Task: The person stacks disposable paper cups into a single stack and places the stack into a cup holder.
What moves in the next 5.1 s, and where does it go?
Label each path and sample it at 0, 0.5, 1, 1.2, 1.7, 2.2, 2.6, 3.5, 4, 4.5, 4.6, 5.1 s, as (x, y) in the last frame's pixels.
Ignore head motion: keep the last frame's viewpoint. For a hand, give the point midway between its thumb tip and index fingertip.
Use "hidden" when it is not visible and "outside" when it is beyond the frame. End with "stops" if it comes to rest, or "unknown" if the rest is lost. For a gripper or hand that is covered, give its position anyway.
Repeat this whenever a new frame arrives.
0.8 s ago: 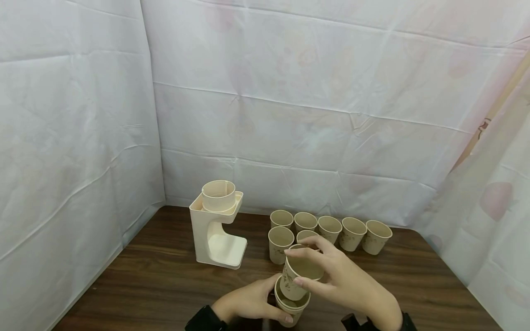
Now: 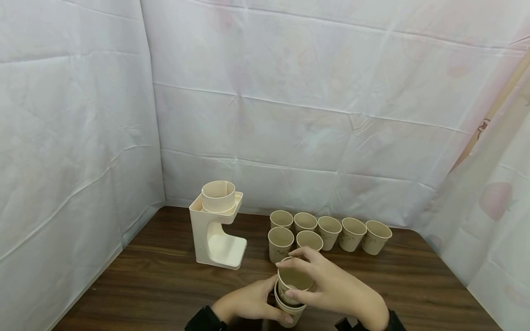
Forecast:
beige paper cup: (295, 282) (293, 289) stops
right hand: (283, 284) (281, 289) (280, 296) (280, 297) (281, 300) (280, 298) (283, 284) (298, 252) (301, 241) stops

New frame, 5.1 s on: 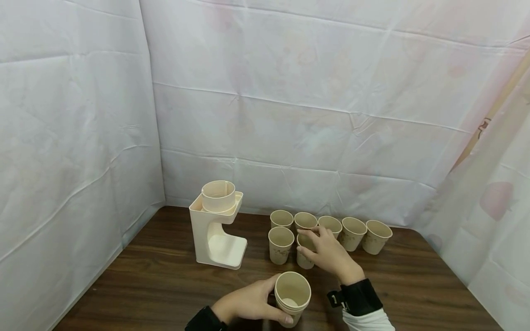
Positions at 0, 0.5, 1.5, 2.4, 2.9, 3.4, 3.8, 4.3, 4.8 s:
beige paper cup: (306, 250) (308, 252) (313, 251) (321, 251) (320, 258) (309, 269) (301, 273) (296, 283) (294, 287)
right hand: (298, 242) (300, 245) (307, 242) (313, 241) (315, 250) (303, 266) (293, 270) (284, 286) (283, 293)

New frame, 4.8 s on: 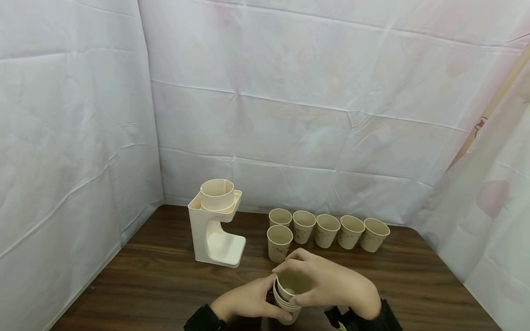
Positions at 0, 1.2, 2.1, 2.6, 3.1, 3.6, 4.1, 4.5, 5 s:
right hand: (281, 290) (279, 297) (284, 269) (289, 254) (288, 247) (283, 246) (277, 241) (273, 239) (267, 237)

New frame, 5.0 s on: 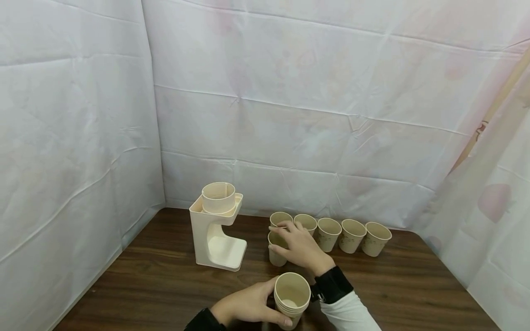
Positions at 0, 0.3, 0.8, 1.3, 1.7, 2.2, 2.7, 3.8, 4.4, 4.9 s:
beige paper cup: (278, 247) (278, 247) (280, 250) (281, 251) (283, 251) (291, 250) (301, 247) (310, 253) (303, 270) (298, 279)
right hand: (268, 240) (267, 242) (269, 245) (270, 245) (273, 244) (282, 244) (293, 241) (304, 247) (296, 267) (289, 278)

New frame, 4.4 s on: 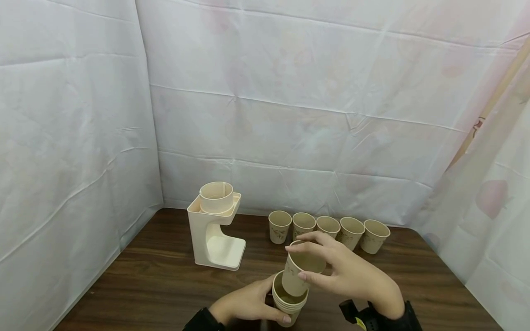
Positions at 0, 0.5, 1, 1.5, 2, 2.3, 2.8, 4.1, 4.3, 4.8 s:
beige paper cup: (301, 268) (297, 278) (294, 283) (291, 288) stops
right hand: (294, 265) (288, 277) (282, 287) (279, 294) (278, 296) (278, 296) (285, 286) (344, 239) (351, 234) (368, 231)

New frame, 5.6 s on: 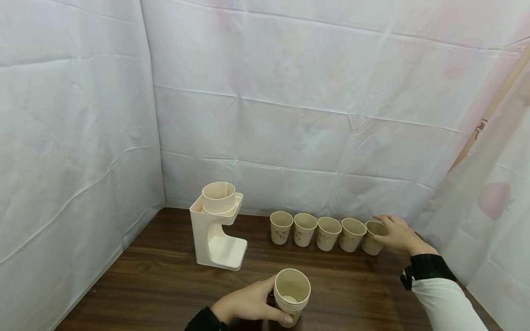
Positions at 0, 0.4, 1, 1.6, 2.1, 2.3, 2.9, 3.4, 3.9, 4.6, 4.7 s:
beige paper cup: (374, 238) (374, 238) (374, 237) (376, 238) (378, 240) (380, 241) (379, 245) (363, 245) (348, 251) (332, 255) (330, 255)
right hand: (374, 227) (372, 229) (370, 231) (372, 231) (374, 231) (375, 232) (373, 236) (358, 236) (342, 242) (325, 247) (322, 248)

